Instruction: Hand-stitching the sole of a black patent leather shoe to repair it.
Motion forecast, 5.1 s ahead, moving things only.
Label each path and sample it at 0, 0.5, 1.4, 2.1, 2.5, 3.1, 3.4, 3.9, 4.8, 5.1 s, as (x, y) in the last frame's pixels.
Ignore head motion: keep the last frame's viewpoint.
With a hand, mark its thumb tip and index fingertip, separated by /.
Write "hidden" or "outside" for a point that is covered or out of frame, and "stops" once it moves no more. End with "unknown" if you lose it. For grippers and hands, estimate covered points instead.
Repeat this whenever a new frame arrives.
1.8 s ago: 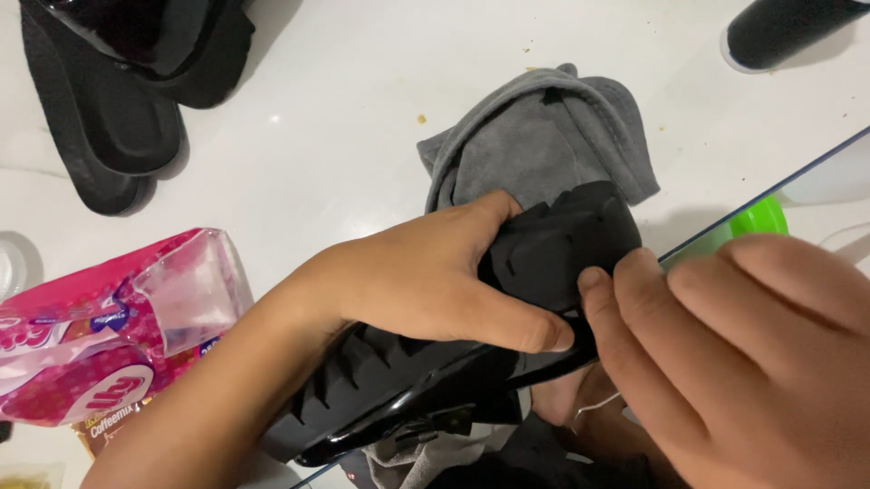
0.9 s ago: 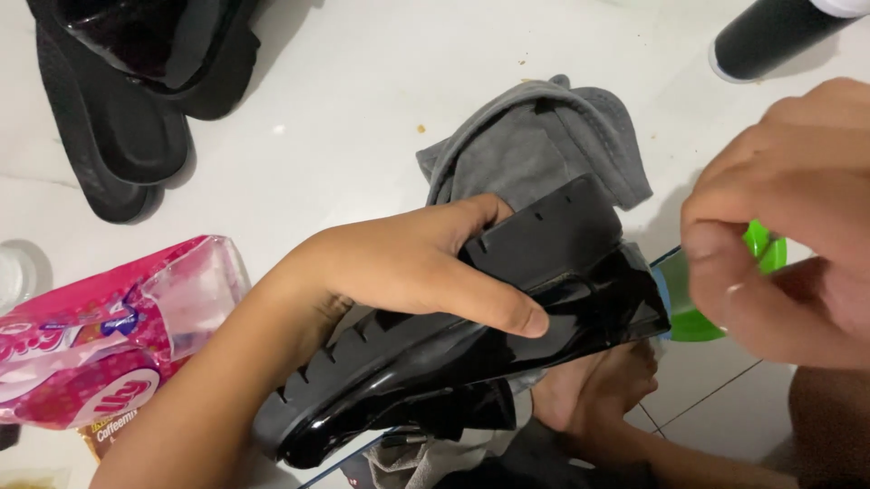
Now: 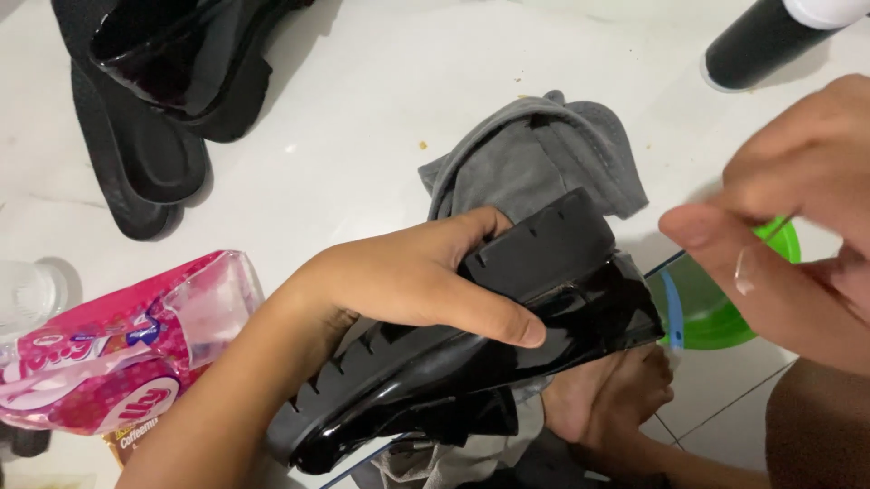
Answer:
thin metal hooked pick: (782, 227) (761, 242) (727, 268) (725, 262) (721, 264) (721, 264) (725, 274) (724, 263) stops
right hand: (673, 223)/(726, 214) (738, 264)/(715, 257) (655, 334)/(615, 278) (661, 321)/(625, 268) (653, 327)/(619, 271) (666, 336)/(627, 268) (675, 335)/(629, 272) (660, 326)/(626, 270) (653, 325)/(619, 270) (668, 319)/(625, 267)

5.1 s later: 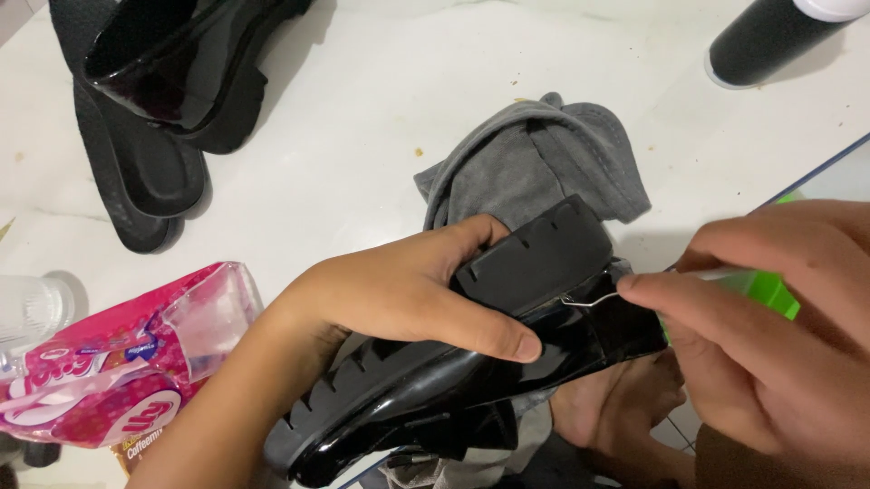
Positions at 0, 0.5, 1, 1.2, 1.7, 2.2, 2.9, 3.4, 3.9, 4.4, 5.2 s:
black patent leather loafer: (465, 365) (465, 366) (463, 367) (463, 368) (463, 366) (464, 366) (465, 367) (464, 364) (493, 337) (497, 357) (492, 357)
thin metal hooked pick: (729, 273) (730, 272) (723, 279) (731, 276) (717, 280) (719, 280) (734, 260) (740, 282) (764, 275) (717, 256) (703, 261)
left hand: (526, 348)/(527, 284) (526, 349)/(529, 283) (532, 350)/(529, 282) (533, 351)/(530, 283) (533, 351)/(527, 283) (534, 349)/(528, 283) (536, 351)/(528, 283) (525, 304)/(513, 285) (543, 299)/(520, 231) (530, 314)/(515, 244) (532, 315)/(513, 232)
right hand: (672, 329)/(626, 275) (664, 338)/(629, 275) (663, 325)/(630, 287) (674, 327)/(636, 282) (668, 320)/(625, 288) (665, 320)/(629, 289) (669, 278)/(630, 264) (692, 276)/(649, 257) (706, 270)/(678, 256) (648, 315)/(621, 269) (628, 299)/(599, 273)

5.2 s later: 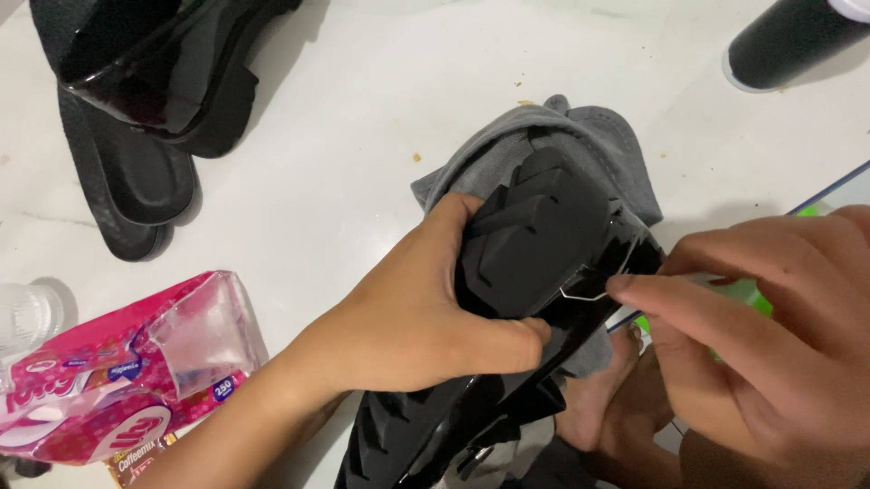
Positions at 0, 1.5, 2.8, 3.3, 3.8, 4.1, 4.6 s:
black patent leather loafer: (492, 380) (492, 378) (486, 367) (504, 365) (494, 368) (488, 371) (512, 380)
thin metal hooked pick: (720, 281) (732, 272) (792, 255) (740, 283) (665, 320) (653, 322) (658, 318)
left hand: (535, 340)/(516, 244) (534, 337)/(517, 255) (562, 281)/(511, 238) (574, 290)/(533, 201) (548, 297)/(532, 200) (543, 298)/(522, 200) (558, 287)/(594, 259)
right hand: (638, 319)/(607, 291) (646, 311)/(621, 271) (748, 239)/(709, 223) (668, 261)/(661, 212) (577, 293)/(622, 214) (570, 286)/(619, 224) (565, 281)/(622, 220)

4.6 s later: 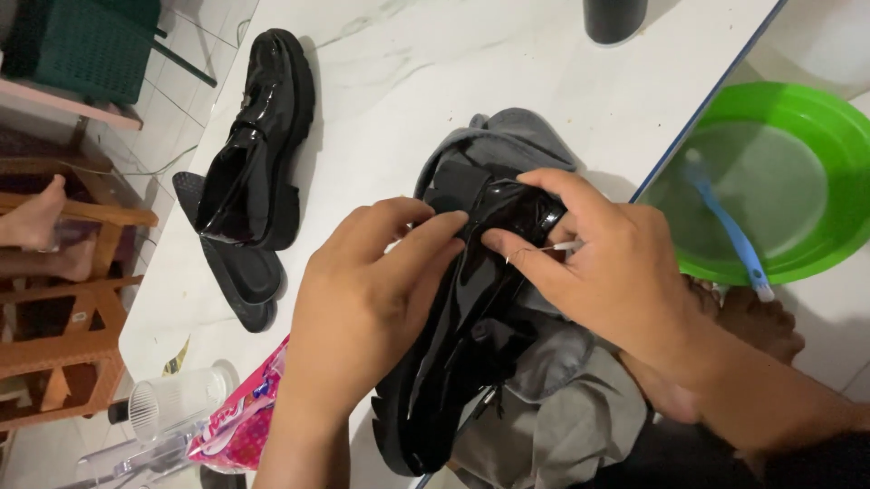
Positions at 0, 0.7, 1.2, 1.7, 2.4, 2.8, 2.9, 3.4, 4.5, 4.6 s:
black patent leather loafer: (459, 315) (489, 313) (456, 315) (452, 314) (474, 314) (451, 311) (457, 311) (454, 312) (443, 329) (443, 330)
thin metal hooked pick: (574, 244) (565, 247) (565, 248) (567, 247) (567, 247) (568, 246) (567, 246) (572, 243) (566, 269) (568, 264)
left hand: (451, 242)/(456, 217) (461, 240)/(460, 249) (404, 236)/(414, 241) (434, 274)/(414, 245) (474, 283)/(477, 270) (422, 258)/(431, 241) (449, 272)/(451, 242) (457, 251)/(434, 251) (452, 292)/(453, 169) (451, 291)/(450, 169)
right hand: (492, 242)/(518, 186) (490, 242)/(520, 187) (489, 243)/(519, 192) (490, 244)/(519, 190) (495, 240)/(518, 189) (492, 243)/(518, 189) (494, 241)/(519, 190) (497, 241)/(520, 186) (491, 273)/(523, 186) (491, 270)/(527, 178)

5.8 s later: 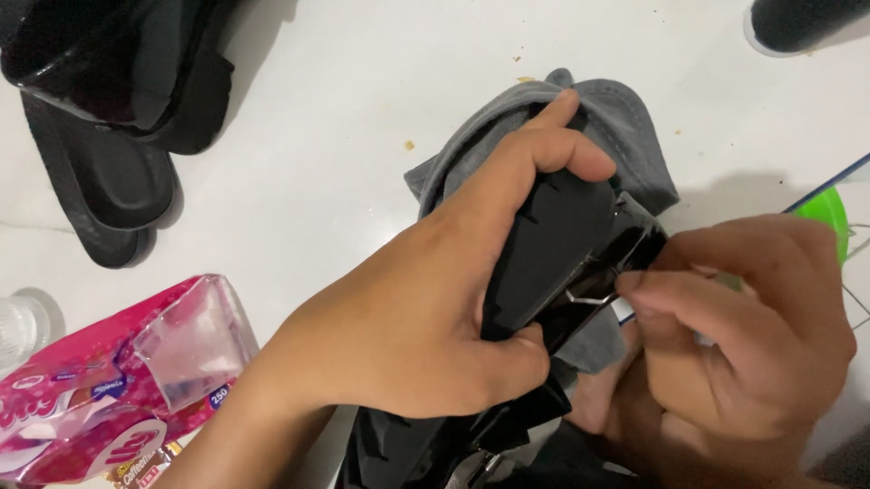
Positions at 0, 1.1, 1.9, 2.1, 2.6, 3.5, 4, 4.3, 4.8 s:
thin metal hooked pick: (720, 280) (724, 262) (730, 258) (720, 265) (724, 272) (714, 279) stops
right hand: (621, 289)/(627, 282) (652, 270)/(633, 260) (656, 249)/(641, 253) (644, 280)/(634, 263) (646, 284)/(634, 262) (649, 279)/(624, 269) (648, 290)/(632, 268) (670, 264)/(627, 272) (670, 260)/(629, 276)

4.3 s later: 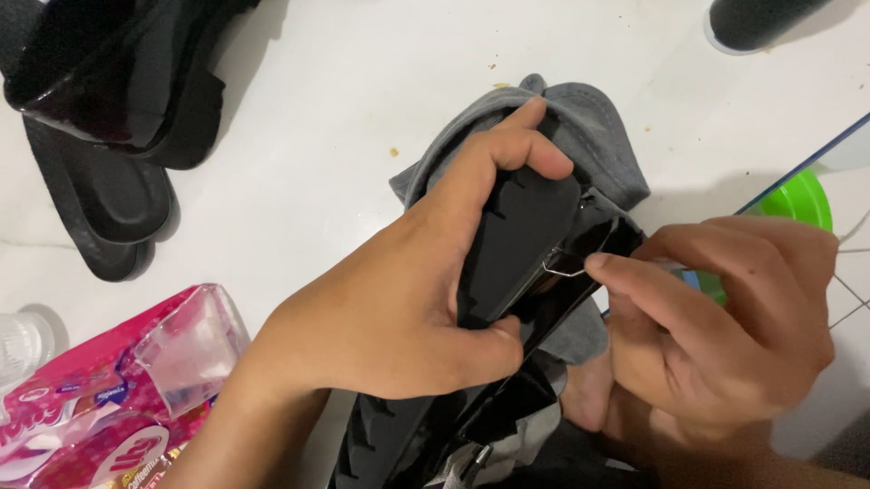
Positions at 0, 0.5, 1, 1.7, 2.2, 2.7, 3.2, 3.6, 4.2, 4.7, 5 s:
black patent leather loafer: (470, 384) (465, 385) (461, 382) (454, 368) (436, 377) (441, 373) (439, 409) (437, 403) (456, 455) outside (607, 484)
thin metal hooked pick: (673, 266) (673, 265) (707, 254) (737, 305) (702, 146) (848, 238) (841, 282) (783, 292) (851, 457) outside outside
left hand: (507, 330)/(565, 182) (504, 331)/(566, 180) (502, 335)/(564, 175) (507, 343)/(555, 179) (462, 274)/(539, 183) (474, 162)/(456, 190) (368, 200)/(363, 242) (536, 320)/(407, 348) (494, 483)/(506, 364) outside/(690, 459) (619, 465)/(603, 363)
right hand: (633, 252)/(594, 262) (634, 249)/(596, 265) (649, 242)/(617, 247) (672, 283)/(653, 274) (628, 129)/(597, 144) (787, 237)/(828, 230) (811, 288)/(824, 270) (770, 311)/(766, 290) (815, 440)/(821, 439) outside outside

